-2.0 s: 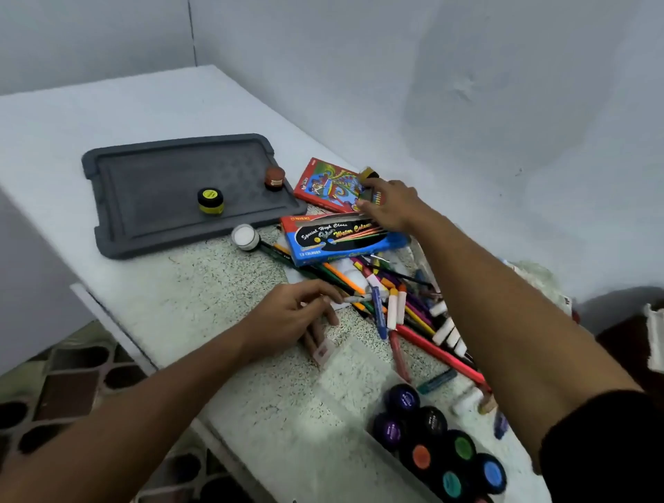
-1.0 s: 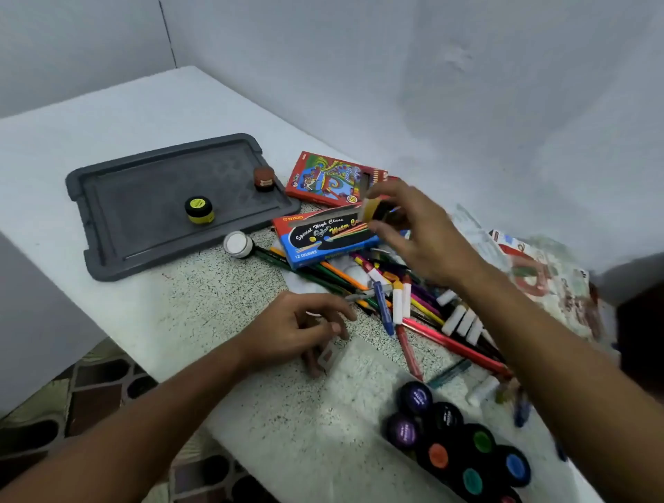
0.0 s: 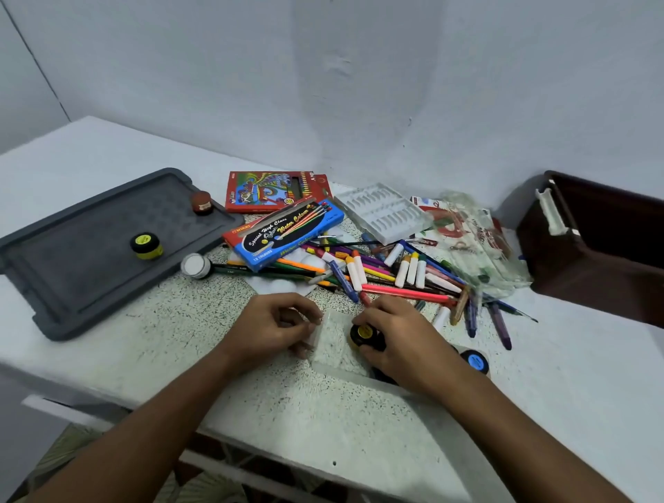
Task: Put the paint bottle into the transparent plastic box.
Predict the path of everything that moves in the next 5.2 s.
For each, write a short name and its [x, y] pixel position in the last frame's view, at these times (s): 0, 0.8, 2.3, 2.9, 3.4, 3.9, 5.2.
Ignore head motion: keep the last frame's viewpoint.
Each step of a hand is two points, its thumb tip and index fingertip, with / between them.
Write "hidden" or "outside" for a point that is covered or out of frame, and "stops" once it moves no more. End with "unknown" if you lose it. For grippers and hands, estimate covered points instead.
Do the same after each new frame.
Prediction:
ochre yellow paint bottle: [363, 334] [347, 327] stops
white paint bottle: [196, 267] [196, 267] [224, 268] [343, 324] [338, 340] [333, 342] [327, 339]
lemon yellow paint bottle: [146, 246] [146, 246] [146, 246] [146, 246] [146, 246] [146, 246] [211, 235]
transparent paint box with bottles: [389, 355] [393, 357] [384, 348] [391, 351] [389, 350] [382, 348] [372, 343]
left hand: [308, 324]/[318, 316] [302, 320]/[314, 314] [236, 281]/[225, 259] [350, 343]/[352, 308] [347, 357]/[351, 329] [341, 350]/[343, 332] [222, 243]/[213, 219]
right hand: [357, 344]/[349, 315] [426, 397]/[430, 333] [422, 393]/[424, 328] [423, 395]/[424, 328] [419, 389]/[424, 325] [410, 385]/[414, 324] [404, 380]/[406, 320]

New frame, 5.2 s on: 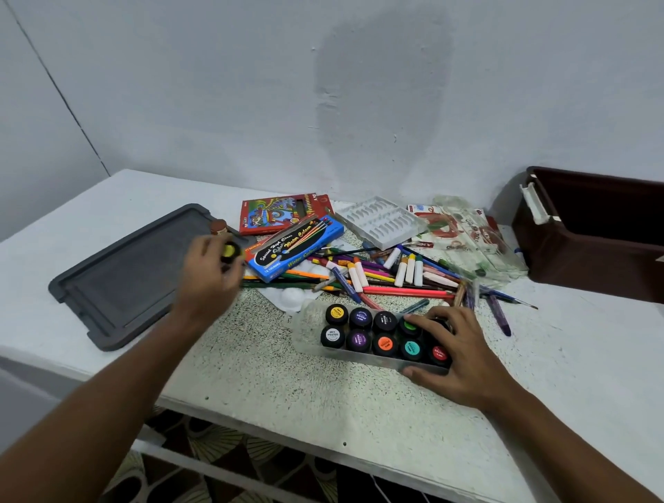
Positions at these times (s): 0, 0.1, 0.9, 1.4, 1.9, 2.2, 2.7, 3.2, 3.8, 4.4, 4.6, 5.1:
lemon yellow paint bottle: [229, 252] [273, 266] [314, 311] [320, 308] stops
brown paint bottle: [218, 227] [218, 227] [218, 227] [218, 227] [228, 233] [229, 240] [275, 239] [314, 310] [313, 321] [317, 330] stops
transparent paint box lid: [475, 238] [475, 238] [475, 238] [475, 238] [475, 238] [475, 238] [475, 238] [475, 238] [475, 238] [475, 238] [468, 236] [464, 221]
left hand: [239, 259]/[230, 239] [285, 273]/[276, 252] [322, 319]/[326, 296] [276, 250]/[279, 245] [225, 243]/[227, 225] [229, 248]/[221, 233] [294, 251]/[289, 220] [323, 326]/[328, 300] [318, 341]/[328, 312] [315, 331]/[324, 321] [307, 318]/[315, 309] [297, 318]/[303, 307]
right hand: [406, 367]/[406, 314] [408, 368]/[407, 315] [410, 368]/[410, 316] [408, 369]/[410, 314] [405, 365]/[408, 310] [406, 366]/[407, 311] [406, 366]/[409, 310] [410, 370]/[413, 315] [415, 372]/[417, 316] [474, 264]/[478, 247] [478, 259]/[494, 243] [475, 247]/[496, 232]

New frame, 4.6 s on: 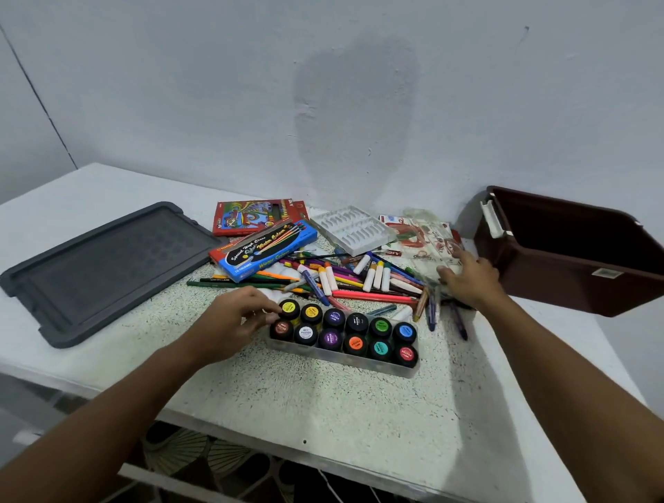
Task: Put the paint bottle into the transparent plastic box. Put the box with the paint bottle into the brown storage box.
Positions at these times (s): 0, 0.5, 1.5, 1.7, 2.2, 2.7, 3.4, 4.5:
ochre yellow paint bottle: [311, 314] [311, 314] [311, 314] [311, 314] [311, 314] [311, 314] [311, 314] [522, 238]
white paint bottle: [305, 335] [305, 335] [305, 335] [305, 335] [305, 335] [305, 335] [305, 335] [523, 253]
transparent paint box with bottles: [343, 338] [343, 338] [343, 338] [343, 338] [343, 342] [344, 341] [343, 333] [547, 252]
transparent paint box lid: [431, 246] [427, 231] [345, 323] [346, 328] [344, 331] [346, 330] [344, 327] [546, 250]
left hand: [273, 318]/[281, 310] [263, 318]/[269, 308] [285, 306]/[282, 292] [286, 316]/[281, 301] [284, 304]/[269, 300] [295, 311]/[290, 303] [302, 352]/[312, 287] [514, 257]/[507, 232]
right hand: [439, 268]/[454, 253] [436, 256]/[455, 243] [389, 359]/[377, 323] [393, 365]/[378, 327] [404, 331]/[415, 321] [400, 331]/[405, 306] [371, 373]/[372, 314] [587, 270]/[572, 237]

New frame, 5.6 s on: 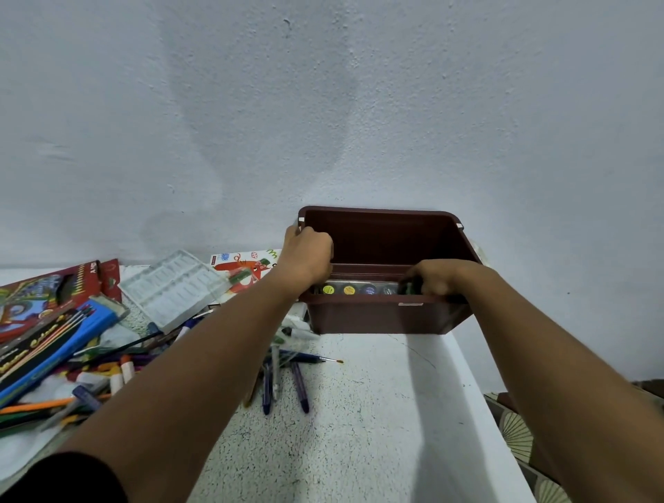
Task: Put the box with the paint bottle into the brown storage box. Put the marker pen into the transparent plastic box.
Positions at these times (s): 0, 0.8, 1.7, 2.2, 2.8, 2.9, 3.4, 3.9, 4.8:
transparent paint box with bottles: [365, 290] [397, 291] hidden hidden hidden hidden hidden hidden hidden
transparent paint box lid: [365, 287] [397, 289] hidden hidden hidden hidden hidden hidden hidden
clear ridged plastic tray: hidden [270, 294] [209, 339] outside outside stops
white marker with brown tip: hidden [223, 409] [223, 409] [223, 409] [223, 409] [223, 409] [219, 404] [184, 419] outside
left hand: [323, 255]/[331, 253] [218, 302]/[271, 276] [176, 366]/[188, 287] outside/[72, 470] outside/[56, 467] outside/[53, 467] outside/[52, 483] stops
right hand: [424, 293]/[398, 284] [314, 261]/[318, 253] [218, 380]/[240, 311] outside/[187, 456] [229, 413]/[225, 399] [219, 396]/[229, 387] [214, 408]/[231, 388] [183, 424]/[197, 381] [195, 480]/[198, 446]

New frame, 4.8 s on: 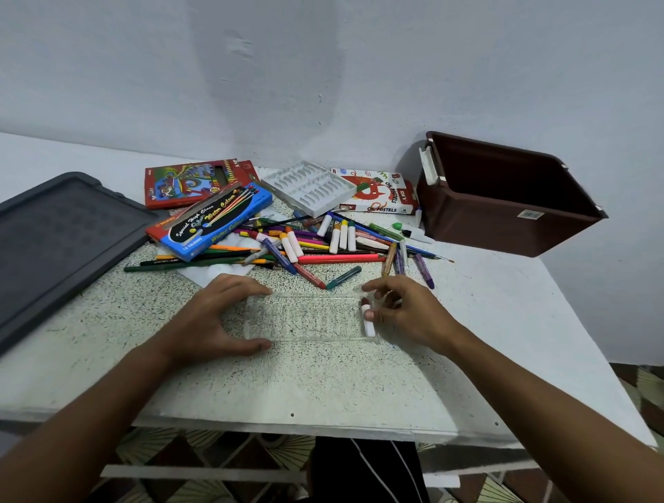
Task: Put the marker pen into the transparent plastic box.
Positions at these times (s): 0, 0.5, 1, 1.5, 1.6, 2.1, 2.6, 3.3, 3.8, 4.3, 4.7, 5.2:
white marker with black tip: [418, 236] [418, 236] [410, 236] [404, 219] [396, 222] [362, 291] [364, 310] [364, 318] stops
white marker with green tip: [408, 228] [408, 228] [408, 228] [408, 228] [408, 228] [408, 228] [408, 228] [408, 228] [408, 228] [399, 222] [372, 217] [356, 275]
left hand: [269, 345]/[274, 292] [267, 348]/[271, 292] [264, 341]/[267, 287] [266, 344]/[270, 287] [266, 346]/[271, 287] [270, 346]/[275, 292] [270, 345]/[274, 293] [270, 346]/[275, 295] [262, 326]/[265, 285] [264, 340]/[270, 284] [270, 343]/[275, 292] [273, 343]/[278, 299]
right hand: [365, 311]/[361, 292] [372, 274]/[370, 273] [419, 238]/[412, 229] [398, 215]/[403, 209] [395, 212]/[402, 208] [351, 281]/[360, 266] [349, 301]/[355, 285] [352, 308]/[361, 299] [409, 228]/[402, 214] [410, 227]/[399, 220] [367, 212]/[363, 197] [348, 268]/[351, 254]

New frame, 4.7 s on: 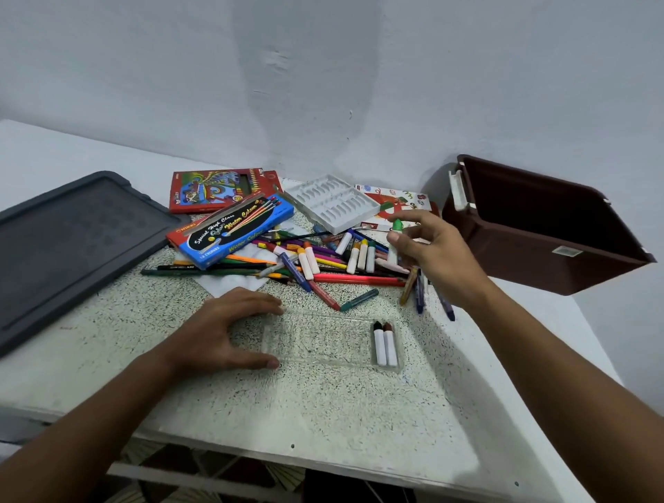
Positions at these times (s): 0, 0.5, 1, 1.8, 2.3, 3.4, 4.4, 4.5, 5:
white marker with green tip: [394, 242] [375, 303] [376, 334] [374, 351] [373, 349] [373, 341] stops
white marker with blue tip: hidden [444, 246] [444, 246] [444, 246] [444, 246] hidden [425, 224] [419, 232] [398, 278]
left hand: [277, 364]/[287, 310] [280, 365]/[289, 317] [282, 362]/[291, 315] [282, 363]/[292, 311] [281, 361]/[294, 317] [284, 313]/[291, 298] [284, 314]/[289, 302] [286, 320]/[291, 303] [299, 359]/[305, 317]
right hand: [389, 236]/[387, 219] [365, 292]/[369, 277] [363, 319]/[366, 304] [361, 333]/[365, 319] [367, 336]/[366, 320] [430, 254]/[431, 239] [427, 241]/[432, 239] [416, 239]/[423, 236] [388, 284]/[392, 254]

